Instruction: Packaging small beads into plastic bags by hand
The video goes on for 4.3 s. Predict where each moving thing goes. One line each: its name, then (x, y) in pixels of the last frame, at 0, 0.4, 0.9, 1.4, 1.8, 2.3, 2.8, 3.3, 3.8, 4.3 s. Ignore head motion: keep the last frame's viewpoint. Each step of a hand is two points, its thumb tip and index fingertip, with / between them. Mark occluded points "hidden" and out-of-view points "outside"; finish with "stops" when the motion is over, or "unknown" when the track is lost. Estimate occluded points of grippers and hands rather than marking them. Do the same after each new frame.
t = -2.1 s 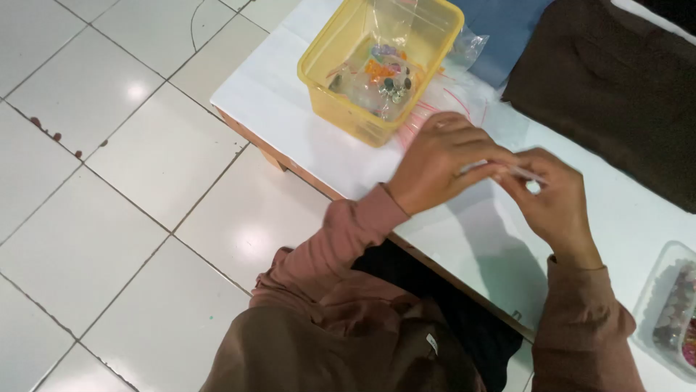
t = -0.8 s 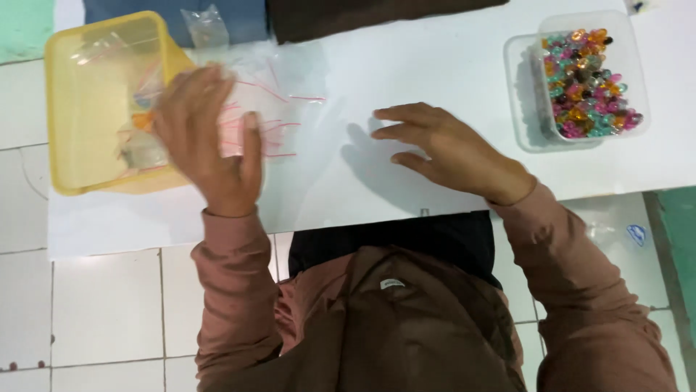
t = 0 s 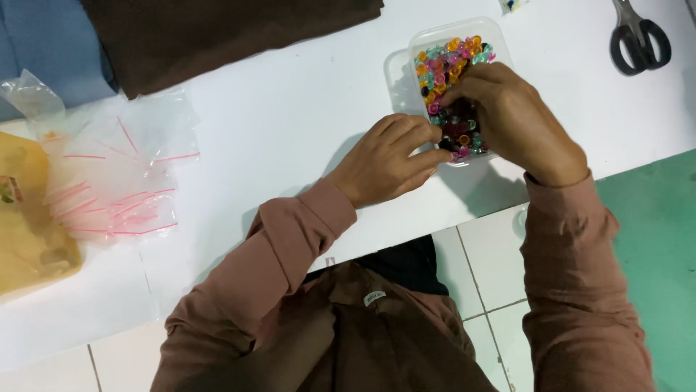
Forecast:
bunch of orange beads: hidden hidden hidden hidden (479, 91) (472, 94) (383, 114) (310, 130) stops
left hand: (436, 158)/(447, 154) (436, 159)/(450, 152) (426, 107)/(435, 83) (420, 75)/(433, 100) (431, 111)/(427, 119) (424, 101)/(435, 94) (289, 109)/(295, 102) (431, 95)/(445, 74) (449, 80)/(470, 83) (474, 48)/(489, 26)
right hand: (484, 105)/(447, 96) (470, 60)/(453, 48) (488, 89)/(470, 77) (463, 105)/(450, 97) (481, 96)/(479, 77) (472, 98)/(473, 82) (320, 143)/(305, 140) (508, 86)/(484, 66) (487, 100)/(472, 75) (492, 80)/(496, 64)

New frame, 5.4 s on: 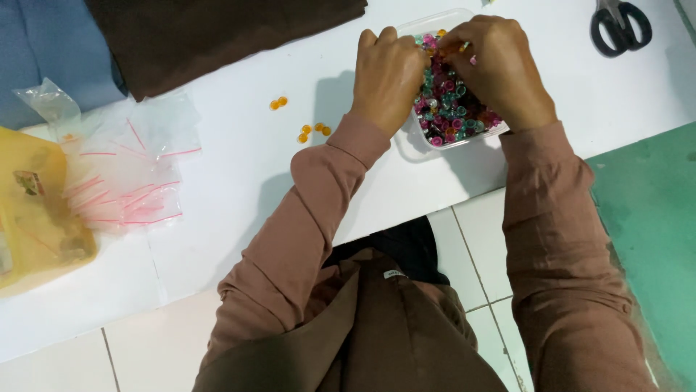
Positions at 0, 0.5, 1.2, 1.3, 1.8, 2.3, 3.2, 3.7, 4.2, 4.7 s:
bunch of orange beads: (306, 124) (306, 124) (281, 115) (287, 119) (275, 119) (266, 114) (265, 114) (273, 112) (278, 110) (264, 123)
left hand: (394, 67)/(412, 84) (421, 76)/(431, 37) (297, 136)/(264, 77) (302, 147)/(266, 79) (296, 131)/(271, 85) (285, 136)/(262, 81) (279, 127)/(248, 77) (276, 130)/(250, 80) (277, 133)/(250, 84) (279, 132)/(245, 77)
right hand: (457, 56)/(441, 46) (443, 56)/(436, 45) (286, 110)/(261, 102) (292, 108)/(267, 99) (287, 127)/(266, 104) (283, 121)/(268, 102) (273, 113)/(254, 100) (288, 100)/(268, 95) (286, 102)/(273, 94) (258, 107)/(249, 104)

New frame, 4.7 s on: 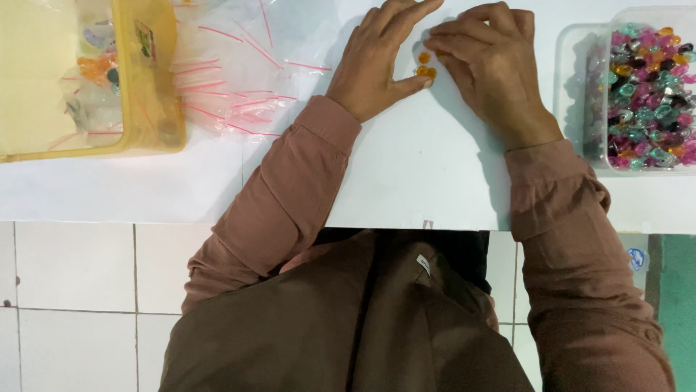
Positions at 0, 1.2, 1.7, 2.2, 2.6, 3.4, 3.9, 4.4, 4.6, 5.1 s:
bunch of orange beads: (426, 66) (452, 52) (452, 52) (453, 50) (440, 57) (440, 57) (432, 50) stops
left hand: (429, 82)/(438, 1) (426, 82)/(439, 7) (429, 82)/(439, 8) (429, 83)/(438, 9) (429, 81)/(438, 8) (428, 73)/(433, 46) (426, 64)/(439, 44) (412, 51)/(414, 13) (291, 22)/outside (281, 43)/outside
right hand: (431, 45)/(427, 37) (488, 41)/(482, 16) (467, 53)/(459, 35) (467, 48)/(465, 23) (458, 45)/(446, 35) (501, 33)/(471, 18) (482, 34)/(456, 19) (455, 45)/(442, 28) (406, 70)/(398, 53) (300, 65)/(307, 68)

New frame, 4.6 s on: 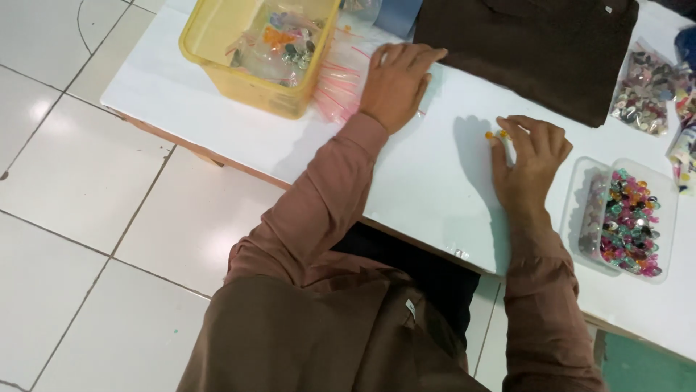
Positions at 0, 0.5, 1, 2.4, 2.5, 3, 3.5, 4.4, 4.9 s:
small clear zip bag with red seal: hidden (411, 96) (493, 109) (501, 123) (496, 122) (492, 119) (494, 112) (505, 93) (505, 96)
left hand: (425, 76)/(444, 52) (400, 86)/(416, 53) (425, 73)/(430, 54) (505, 136)/(513, 108) (500, 136)/(523, 102) (501, 123)/(519, 98) (495, 122)/(514, 92) (513, 110)/(518, 79) (515, 114)/(518, 83)
right hand: (497, 134)/(499, 121) (419, 104)/(422, 107) (518, 109)/(508, 112) (509, 126)/(516, 122) (505, 127)/(510, 124) (500, 127)/(498, 124) (505, 124)/(506, 111) (501, 140)/(527, 111) (522, 143)/(511, 128)

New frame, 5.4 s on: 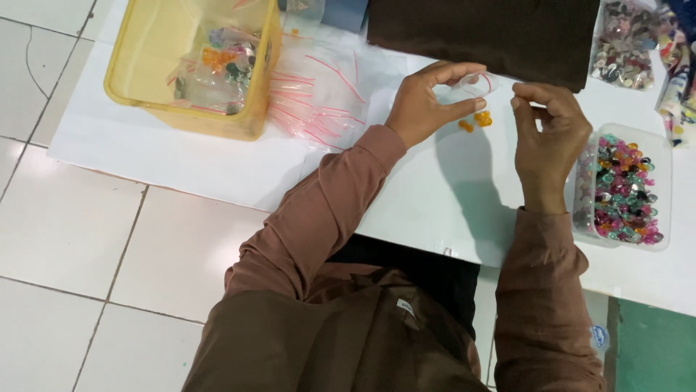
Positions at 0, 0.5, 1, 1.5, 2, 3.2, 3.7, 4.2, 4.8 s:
small clear zip bag with red seal: (465, 86) (466, 83) (462, 80) (465, 83) (464, 85) (464, 81) (470, 99) (471, 106) (485, 118)
bunch of orange beads: (477, 121) (477, 121) (486, 114) (494, 108) (502, 102) hidden hidden (460, 117) (476, 129)
left hand: (482, 105)/(485, 72) (480, 101)/(479, 67) (474, 96)/(475, 63) (479, 100)/(478, 69) (480, 102)/(481, 72) (477, 95)/(476, 63) (485, 119)/(489, 81) (491, 129)/(488, 84) (491, 104)/(495, 93)
right hand: (518, 97)/(517, 89) (508, 78)/(505, 65) (467, 137)/(458, 122) (489, 116)/(483, 106) (511, 97)/(504, 88) (482, 114)/(483, 99) (523, 88)/(528, 85) (494, 104)/(509, 85) (503, 102)/(501, 107)

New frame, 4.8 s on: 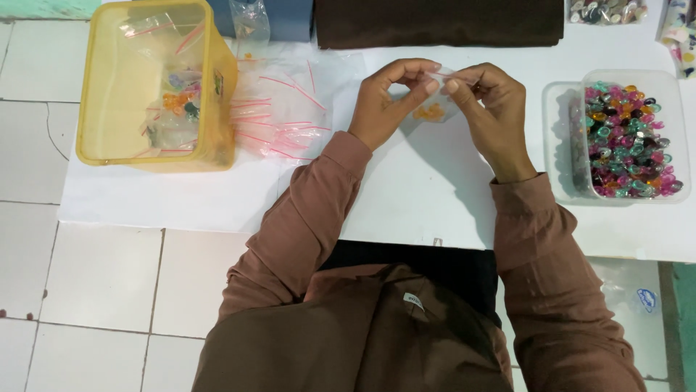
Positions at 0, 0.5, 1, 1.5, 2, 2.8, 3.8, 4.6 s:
small clear zip bag with red seal: (434, 99) (437, 99) (431, 75) (434, 95) (436, 96) (448, 70) (448, 92) (426, 101)
bunch of orange beads: (428, 112) (433, 117) (425, 100) (425, 112) (429, 111) (439, 99) (434, 113) (416, 118)
left hand: (435, 85)/(437, 72) (429, 77)/(428, 60) (427, 82)/(439, 70) (428, 78)/(432, 72) (430, 80)/(436, 81) (441, 106)/(443, 78) (433, 89)/(435, 91) (420, 102)/(420, 83)
right hand: (448, 79)/(450, 84) (455, 76)/(454, 92) (465, 73)/(453, 62) (453, 77)/(457, 78) (454, 77)/(458, 83) (447, 85)/(453, 72) (445, 84)/(447, 79) (424, 114)/(424, 103)

